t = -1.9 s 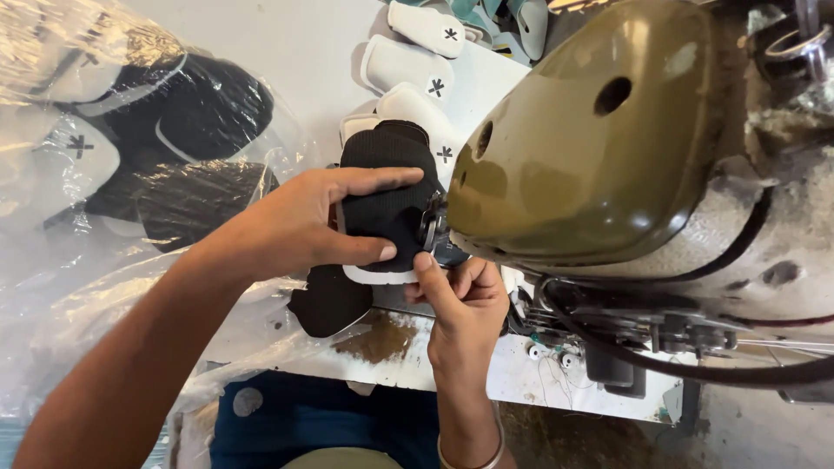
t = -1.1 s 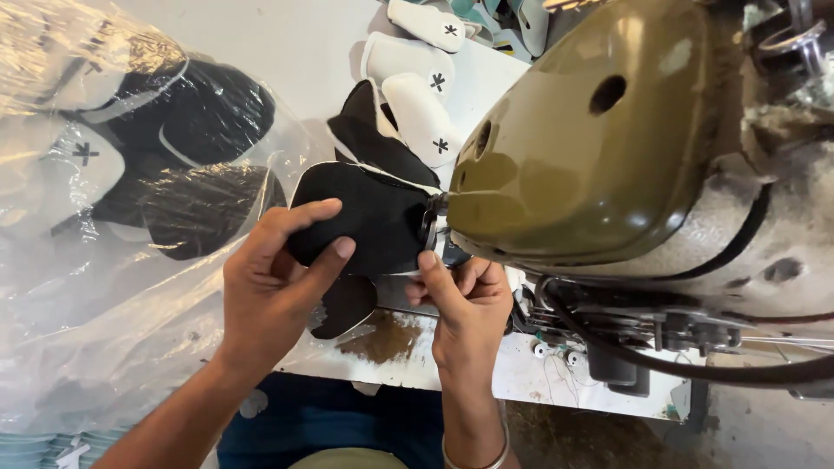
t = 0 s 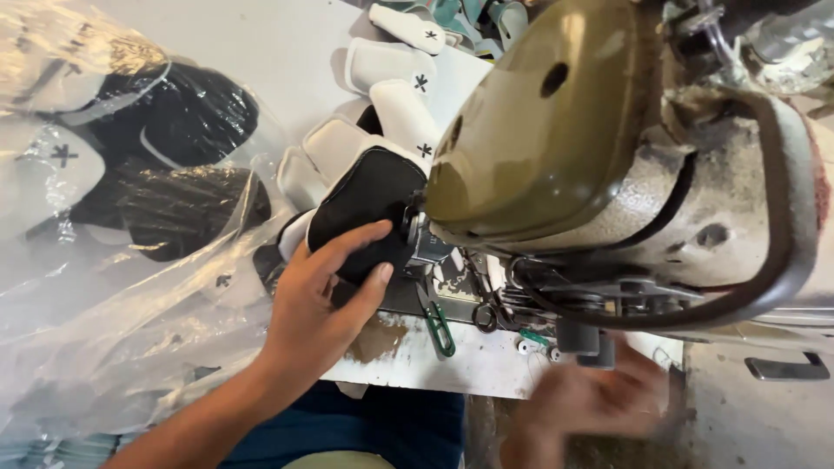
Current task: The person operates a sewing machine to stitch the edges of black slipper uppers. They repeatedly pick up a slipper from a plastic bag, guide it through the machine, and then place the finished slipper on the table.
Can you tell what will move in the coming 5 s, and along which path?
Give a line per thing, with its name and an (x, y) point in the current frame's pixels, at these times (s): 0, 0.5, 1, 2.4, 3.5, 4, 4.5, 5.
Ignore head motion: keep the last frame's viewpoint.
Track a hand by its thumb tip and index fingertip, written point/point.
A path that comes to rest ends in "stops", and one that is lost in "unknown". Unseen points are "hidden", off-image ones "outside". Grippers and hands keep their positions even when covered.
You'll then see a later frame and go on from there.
black and white slipper upper: (366, 208) (386, 194) stops
black and white slipper upper: (270, 264) (270, 264) (330, 332) (343, 453) (369, 412) (364, 283) (365, 241) (363, 211)
left hand: (383, 274)/(381, 227) (347, 281)/(338, 234) (305, 439)/(299, 409) (329, 424)/(344, 395) (382, 465)/(399, 408) (404, 332)/(384, 261) (368, 292)/(387, 224) (367, 256)/(398, 191)
right hand: (599, 332)/(619, 336) (731, 359)/(748, 372) (345, 354)/(381, 304) (381, 449)/(370, 454) (422, 393)/(414, 380) (416, 258)/(434, 277) (405, 287)/(436, 294) (405, 268)/(437, 277)

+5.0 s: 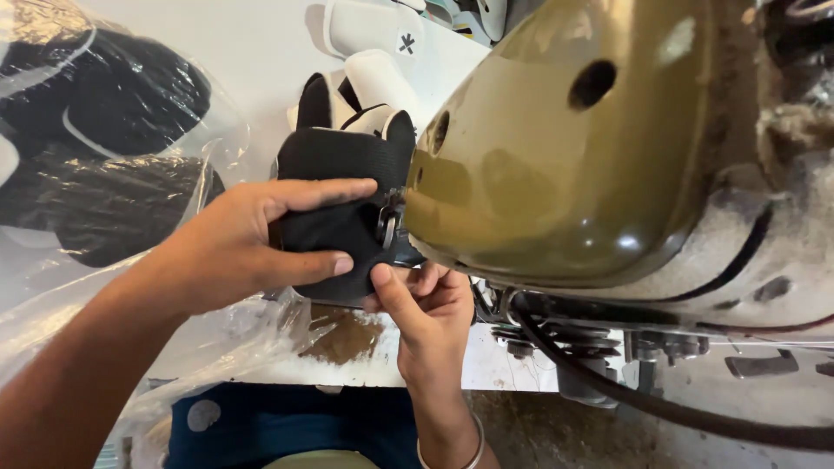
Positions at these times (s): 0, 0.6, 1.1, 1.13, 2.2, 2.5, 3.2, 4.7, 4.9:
black and white slipper upper: (339, 215) (310, 217) (310, 248) (310, 253) (367, 184) (350, 208) stops
black and white slipper upper: hidden hidden hidden hidden hidden hidden (187, 400) (308, 465) (309, 458)
left hand: (343, 267)/(380, 191) (351, 287)/(331, 220) (311, 311)/(299, 273) (316, 322)/(305, 286) (373, 253)/(377, 207) (314, 356)/(304, 320) (172, 416)/(165, 376) outside/(305, 432) outside/(327, 465)
right hand: (387, 274)/(422, 284) (395, 272)/(433, 284) (401, 270)/(430, 293) (402, 272)/(430, 295) (693, 365)/(741, 392) (672, 388)/(717, 390) (278, 449)/(304, 393) outside outside/(372, 441)

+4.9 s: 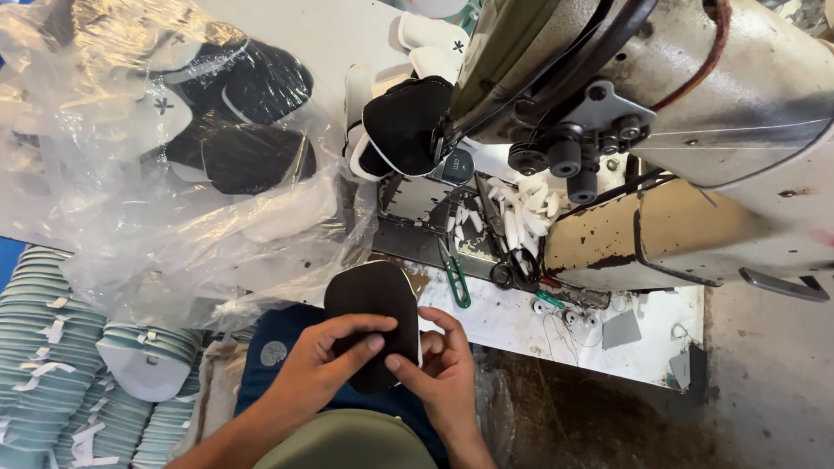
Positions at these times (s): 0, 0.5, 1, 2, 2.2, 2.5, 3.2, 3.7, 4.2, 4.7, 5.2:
black and white slipper upper: (373, 319) (385, 317) (397, 244) (397, 169) (398, 153) (397, 134) (367, 159) (381, 203) (388, 176) (392, 144) (412, 136)
left hand: (374, 342)/(386, 324) (398, 355)/(409, 311) (431, 252)/(427, 193) (401, 168)/(420, 113) (405, 152)/(429, 89) (406, 145)/(424, 80) (371, 145)/(361, 118) (398, 232)/(396, 211) (416, 209)/(410, 178) (424, 159)/(420, 126) (409, 120)/(419, 107)
right hand: (395, 359)/(421, 320) (430, 316)/(436, 308) (443, 198)/(467, 202) (426, 193)/(450, 200) (428, 177)/(452, 188) (433, 163)/(456, 187) (436, 167)/(463, 188) (436, 184)/(463, 196) (444, 189)/(470, 201) (687, 211)/(747, 237) (703, 235)/(728, 255)

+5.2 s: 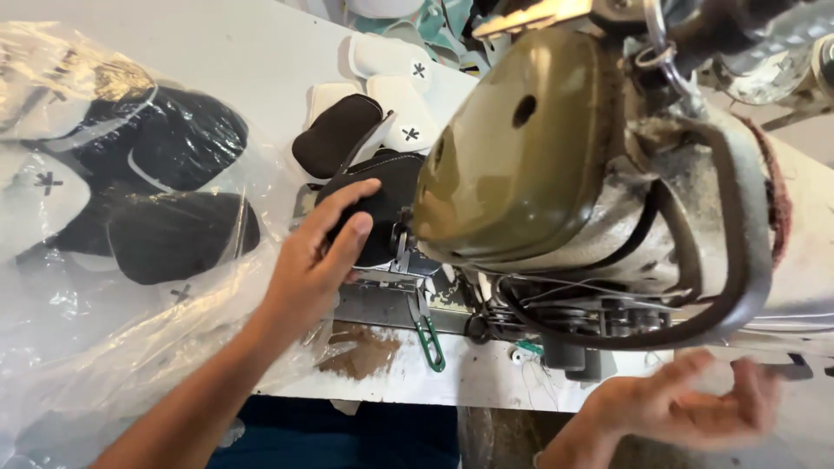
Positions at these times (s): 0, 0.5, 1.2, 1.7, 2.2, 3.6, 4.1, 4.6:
black and white slipper upper: (374, 208) (396, 192) stops
black and white slipper upper: hidden hidden hidden hidden hidden hidden (237, 278) (329, 353)
clear plastic bag of slipper uppers: (137, 234) (137, 234) (134, 252) (25, 253) (118, 311) (24, 253) (54, 206) (118, 210)
left hand: (366, 228)/(379, 201) (347, 403)/(353, 382) outside outside outside (151, 313)/(7, 269) (149, 315)/(125, 273) (194, 450)/(132, 429)
right hand: (701, 351)/(725, 369) (412, 159)/(420, 107) (269, 414)/(277, 387) (199, 418)/(241, 317) (252, 360)/(342, 264) (202, 384)/(244, 319) (198, 364)/(238, 299) (347, 382)/(361, 361)

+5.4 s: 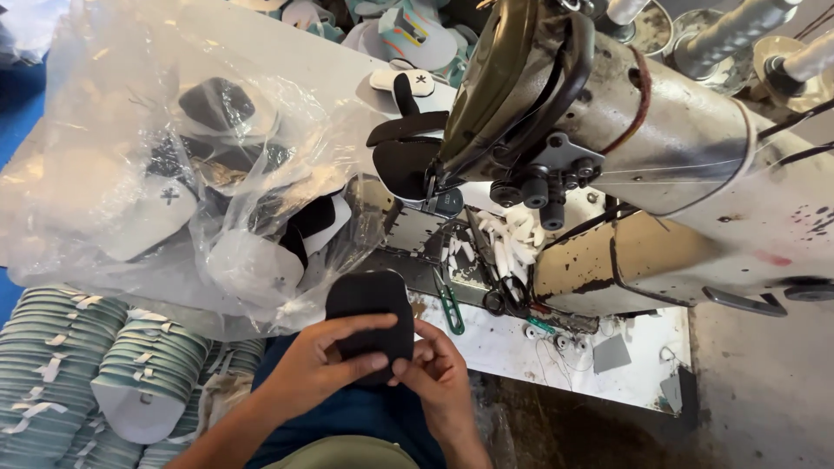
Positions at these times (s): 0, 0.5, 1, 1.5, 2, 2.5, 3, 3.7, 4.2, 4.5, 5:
black and white slipper upper: (370, 323) (391, 268) (397, 208) (397, 187) (392, 164) (376, 173) (379, 205) (390, 157) (400, 173) stops
black and white slipper upper: (254, 267) (254, 267) (254, 267) (254, 267) (254, 267) (254, 267) (254, 267) (254, 267) (254, 267) (265, 273) (287, 284)
left hand: (377, 361)/(387, 319) (407, 309)/(409, 251) (409, 244)/(411, 194) (400, 220)/(415, 177) (397, 190)/(410, 153) (370, 193)/(361, 163) (399, 248)/(399, 225) (414, 209)/(409, 168) (382, 253)/(378, 214) (255, 302)/(280, 265) (275, 282)/(277, 268)
right hand: (399, 365)/(408, 324) (424, 261)/(422, 255) (428, 226)/(450, 229) (423, 230)/(445, 239) (425, 205)/(444, 228) (424, 210)/(448, 230) (424, 218)/(446, 235) (625, 259)/(659, 279) (619, 289)/(654, 294) (558, 285)/(576, 292) (363, 368)/(367, 351)

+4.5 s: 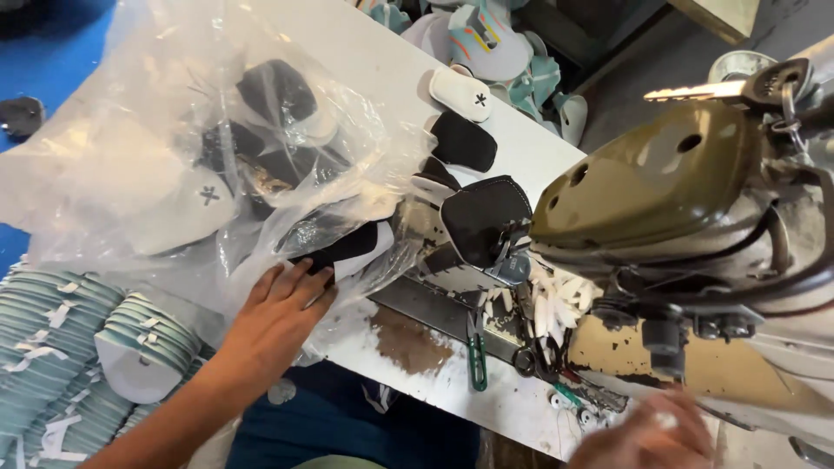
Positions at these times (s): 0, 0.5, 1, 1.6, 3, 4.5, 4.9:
black and white slipper upper: (311, 286) (338, 313) (338, 322) (413, 427) (414, 385) (457, 257) (461, 236)
left hand: (299, 319)/(332, 285) (330, 314)/(336, 301) (346, 344)/(346, 316) (411, 419)/(430, 397) (390, 426)/(411, 395) (471, 302)/(486, 240) (464, 271)/(494, 220)
right hand: (635, 389)/(650, 398) (396, 416)/(402, 396) (392, 408)/(391, 383) (461, 404)/(439, 375) (410, 445)/(413, 444) (492, 287)/(516, 292) (483, 284)/(504, 296)

